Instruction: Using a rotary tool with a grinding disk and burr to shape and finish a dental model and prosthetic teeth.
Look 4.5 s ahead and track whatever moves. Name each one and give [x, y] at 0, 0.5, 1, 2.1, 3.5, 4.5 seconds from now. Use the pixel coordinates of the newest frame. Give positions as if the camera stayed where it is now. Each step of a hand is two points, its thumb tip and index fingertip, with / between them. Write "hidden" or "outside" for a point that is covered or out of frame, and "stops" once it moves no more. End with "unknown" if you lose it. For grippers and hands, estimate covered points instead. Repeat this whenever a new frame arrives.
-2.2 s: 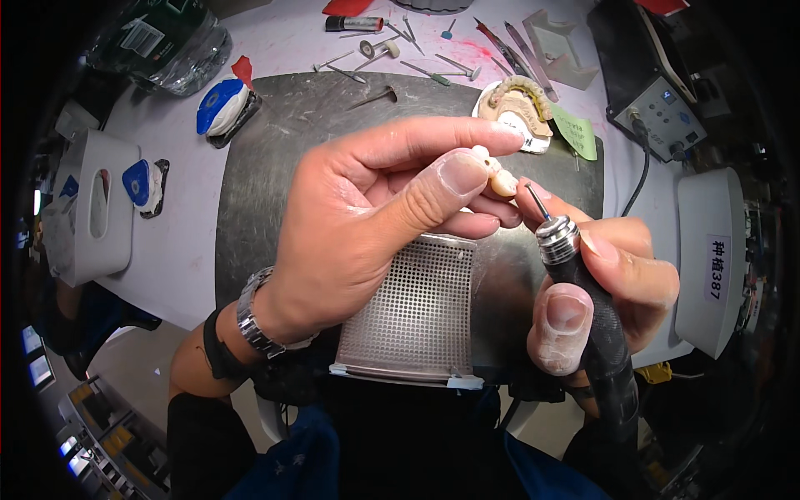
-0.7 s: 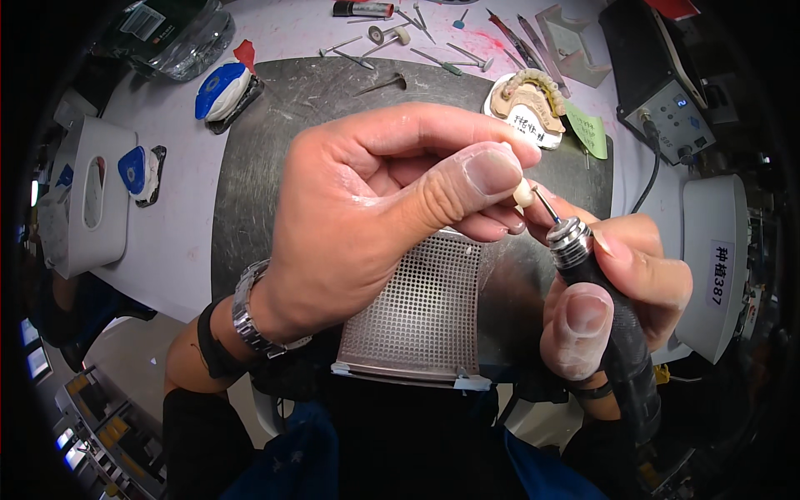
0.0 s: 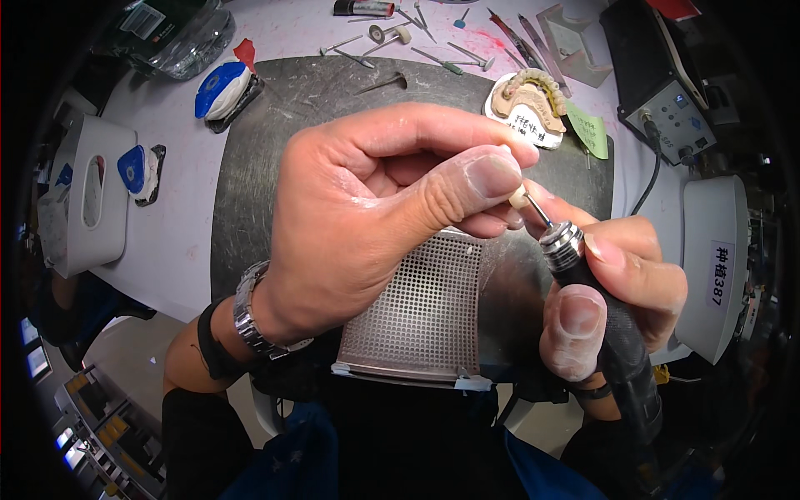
black rotary handpiece: [608, 322] [619, 323] [600, 339] [595, 325] [634, 305] [618, 315]
ivory dental bridge: [516, 187] [516, 174] [521, 189] [530, 189] [534, 173] [542, 190]
left hand: [498, 154]/[514, 140] [497, 151]/[519, 119] [505, 164]/[526, 121] [511, 235]/[523, 140] [520, 183]/[542, 142] [527, 240]/[538, 143]
right hand: [571, 327]/[617, 244] [597, 343]/[631, 255] [540, 348]/[616, 267] [542, 306]/[602, 254] [602, 293]/[627, 218] [579, 298]/[629, 244]

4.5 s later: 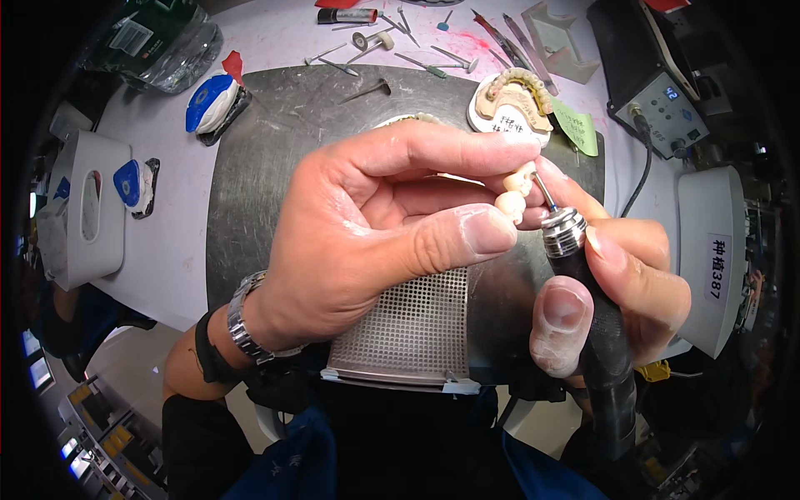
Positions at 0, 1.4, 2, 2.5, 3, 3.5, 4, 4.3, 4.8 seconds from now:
black rotary handpiece: [599, 317] [603, 305] [616, 315] [569, 332] [574, 332] [570, 333] [578, 340] [574, 331] [575, 331]
ivory dental bridge: [516, 192] [501, 171] [503, 172] [500, 182] [505, 179] [497, 184] [503, 192] stops
left hand: [500, 244]/[512, 145] [475, 176]/[505, 131] [474, 175]/[513, 140] [476, 181]/[502, 147] [482, 216]/[505, 144] [473, 221]/[498, 150] [475, 220]/[499, 156] [473, 209]/[490, 160] [470, 209]/[493, 170]
right hand: [557, 301]/[609, 243] [562, 291]/[614, 227] [588, 298]/[626, 224] [508, 310]/[579, 255] [514, 318]/[588, 261] [506, 322]/[573, 262] [505, 323]/[570, 259] [520, 328]/[589, 260] [511, 325]/[573, 260]

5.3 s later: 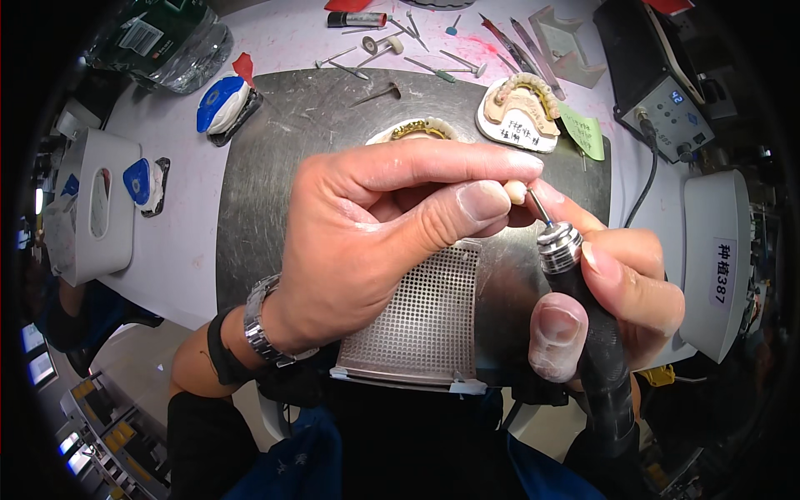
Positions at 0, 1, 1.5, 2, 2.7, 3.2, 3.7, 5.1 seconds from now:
black rotary handpiece: [596, 327] [578, 322] [609, 310] [600, 315] [606, 319] [606, 321] [632, 294] [587, 189]
ivory dental bridge: [515, 191] [501, 189] [517, 179] [513, 187] [519, 193] [519, 196] [441, 88] hidden
plaster dental arch model on white base: [520, 112] [520, 112] [520, 112] [520, 112] [520, 112] [520, 112] [520, 112] [492, 141]
left hand: [488, 198]/[511, 158] [484, 183]/[500, 143] [504, 215]/[517, 134] [498, 227]/[522, 152] [499, 238]/[520, 158] [504, 246]/[521, 160] [415, 79]/[439, 76] [458, 150]/[466, 102]
right hand: [538, 325]/[597, 254] [521, 323]/[590, 251] [570, 287]/[625, 228] [571, 296]/[615, 237] [574, 299]/[616, 242] [565, 302]/[614, 246] [611, 238]/[627, 187] [541, 145]/[550, 105]

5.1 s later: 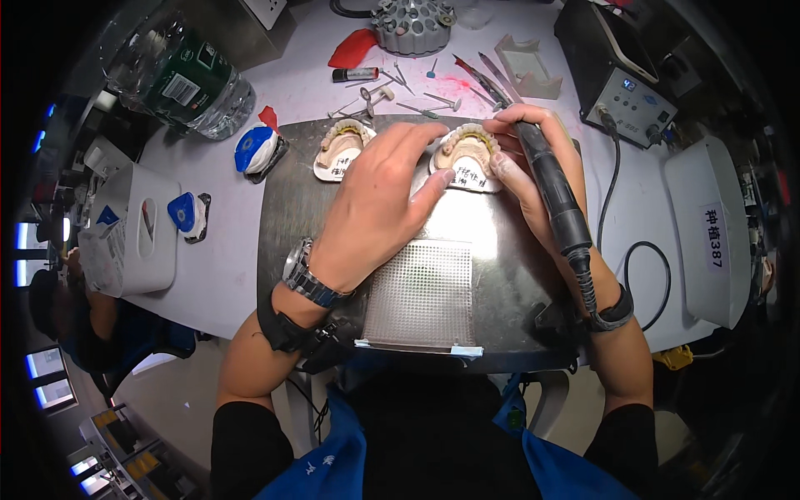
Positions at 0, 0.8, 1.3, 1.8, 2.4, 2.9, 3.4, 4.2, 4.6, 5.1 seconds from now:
black rotary handpiece: [551, 182] [518, 232] [522, 241] [583, 283] [555, 288] [533, 281] [546, 269] [568, 260] [563, 261] [531, 276]
ivory dental bridge with red marks: hidden hidden hidden [461, 182] [476, 189] [473, 191] [476, 187] [476, 183] [475, 186] [470, 187]
plaster dental arch model on white base: [468, 159] [457, 188] hidden hidden [424, 157] stops
left hand: [444, 170]/[444, 133] [433, 158]/[429, 148] [457, 197]/[450, 154] [456, 205]/[459, 157] [468, 216]/[473, 159] [468, 218]/[466, 161] [463, 203]/[478, 165] [451, 193]/[482, 163] [453, 193]/[483, 168] [446, 178]/[468, 152]
right hand: [508, 155]/[509, 122] [486, 179]/[482, 154] [492, 200]/[510, 169] [516, 229]/[530, 189] [506, 272]/[535, 225] [497, 272]/[522, 226] [518, 271]/[542, 215] [551, 257]/[546, 198] [533, 259]/[540, 200] [486, 283]/[527, 219]

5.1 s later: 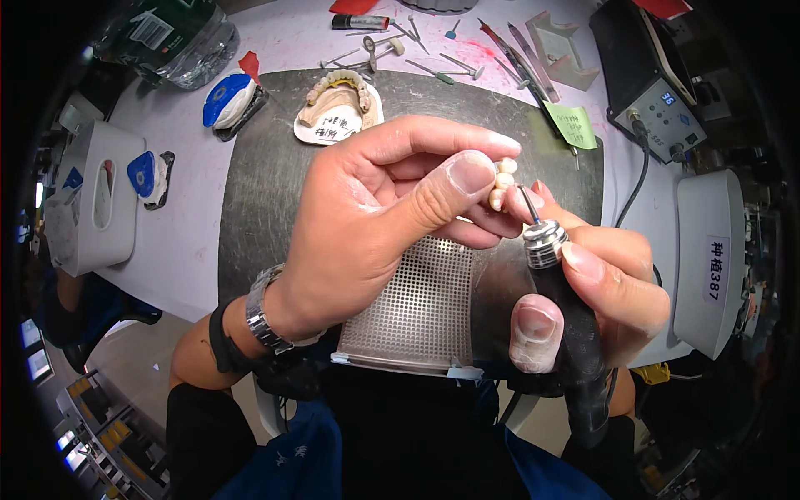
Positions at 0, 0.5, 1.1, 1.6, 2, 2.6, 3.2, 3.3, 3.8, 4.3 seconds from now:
black rotary handpiece: [575, 325] [580, 318] [589, 317] [597, 311] [613, 302] [606, 306] [596, 310] [599, 305] [606, 302] [617, 299]
ivory dental bridge with red marks: [502, 182] [512, 182] [513, 184] [512, 184] [513, 178] [524, 187] [519, 184] [514, 180] stops
left hand: [478, 166]/[502, 134] [500, 214]/[503, 135] [493, 223]/[505, 148] [496, 205]/[514, 150] [492, 190]/[523, 149] [499, 212]/[516, 145] [499, 216]/[514, 153] [493, 203]/[516, 150] [493, 189]/[519, 139] [482, 166]/[519, 136]
right hand: [514, 321]/[582, 249] [537, 300]/[595, 246] [536, 307]/[585, 247] [560, 308]/[592, 239] [596, 298]/[611, 219] [572, 285]/[612, 224] [556, 286]/[598, 235] [566, 290]/[605, 233] [571, 285]/[609, 220] [592, 288]/[609, 221]

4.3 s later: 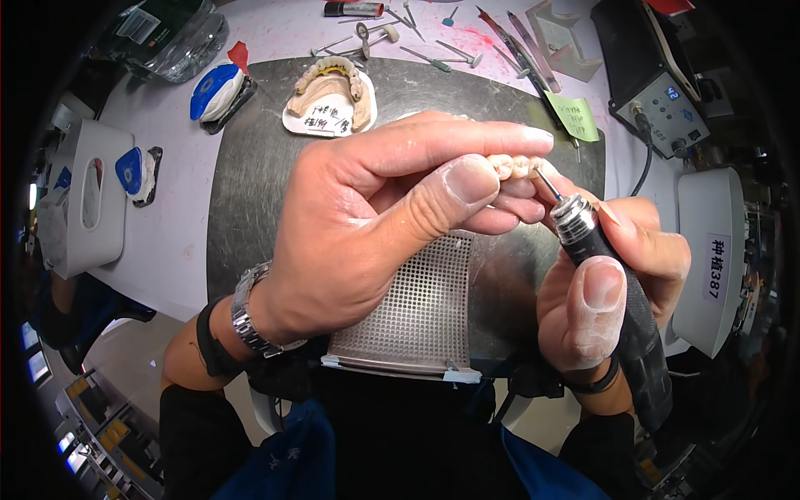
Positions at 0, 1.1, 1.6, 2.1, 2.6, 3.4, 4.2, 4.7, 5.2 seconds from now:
black rotary handpiece: [626, 302] [584, 329] [580, 325] [603, 313] [616, 305] [596, 315] hidden hidden hidden
ivory dental bridge with red marks: [514, 166] [512, 168] [509, 183] [507, 176] [500, 160] [518, 183] hidden hidden hidden
left hand: [484, 155]/[521, 125] [482, 197]/[497, 149] [487, 209]/[505, 161] [481, 199]/[502, 149] [470, 170]/[488, 124] [499, 221]/[507, 130] [436, 152]/[423, 82] [520, 163]/[496, 93] [490, 157]/[465, 89]
right hand: [600, 290]/[619, 218] [540, 326]/[606, 247] [528, 307]/[587, 246] [557, 313]/[602, 233] [575, 302]/[615, 228] [554, 301]/[614, 237] unknown

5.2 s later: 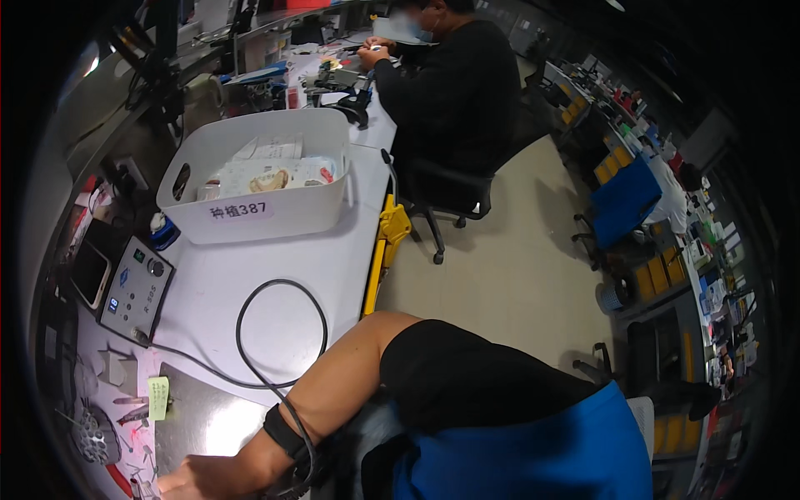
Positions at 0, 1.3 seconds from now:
left hand: outside/[161, 485] outside/[170, 499]

